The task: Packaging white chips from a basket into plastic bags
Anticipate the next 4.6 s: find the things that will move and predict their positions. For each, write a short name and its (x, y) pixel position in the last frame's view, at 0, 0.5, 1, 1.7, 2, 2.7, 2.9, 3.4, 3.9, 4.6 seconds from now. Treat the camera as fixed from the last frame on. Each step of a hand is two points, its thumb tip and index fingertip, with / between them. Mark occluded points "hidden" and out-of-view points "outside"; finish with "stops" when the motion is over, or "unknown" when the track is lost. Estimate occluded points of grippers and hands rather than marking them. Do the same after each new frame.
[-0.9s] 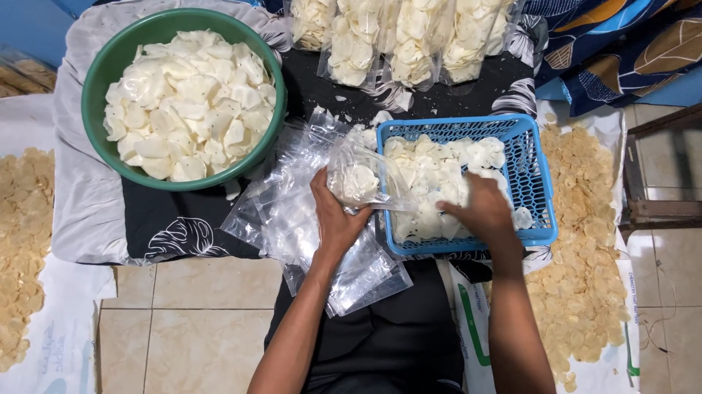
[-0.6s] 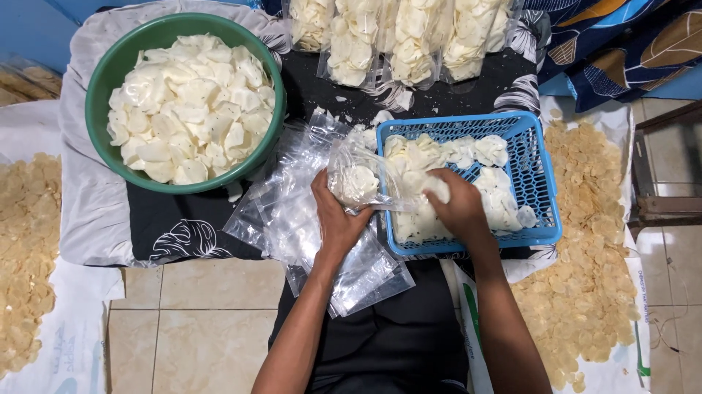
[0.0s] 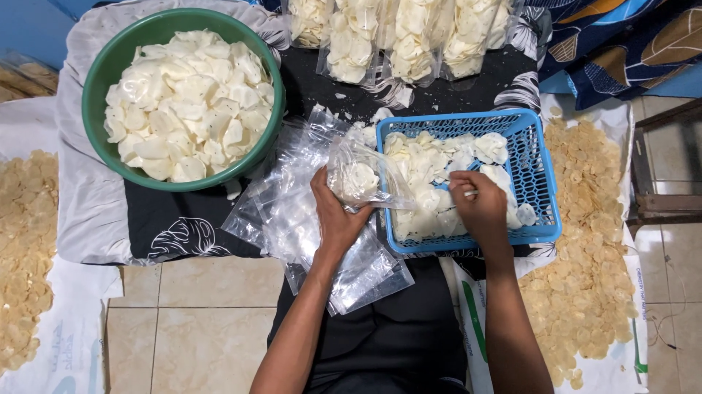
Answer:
small white chip: hidden (439, 183) (441, 179) (413, 185) hidden hidden hidden hidden hidden hidden
round white chip: hidden hidden hidden hidden hidden hidden (436, 184) (442, 179) (395, 163) hidden
right hand: (454, 187)/(449, 179) (444, 185)/(446, 172) (448, 179)/(449, 172) (413, 175)/(409, 168) (434, 172)/(429, 167) (425, 189)/(429, 187) (442, 185)/(444, 174) (454, 173)/(455, 169) (403, 159)/(409, 149) (367, 142)/(351, 135)

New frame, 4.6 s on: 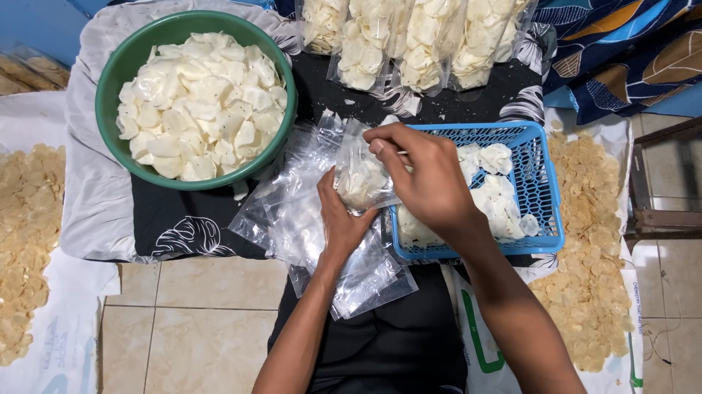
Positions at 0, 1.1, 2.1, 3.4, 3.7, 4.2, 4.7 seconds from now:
right hand: (381, 145)/(365, 138) (415, 210)/(431, 157) (406, 178)/(403, 151) (458, 183)/(462, 178) (467, 187)/(463, 183) (472, 180)/(478, 159) (476, 184)/(474, 181)

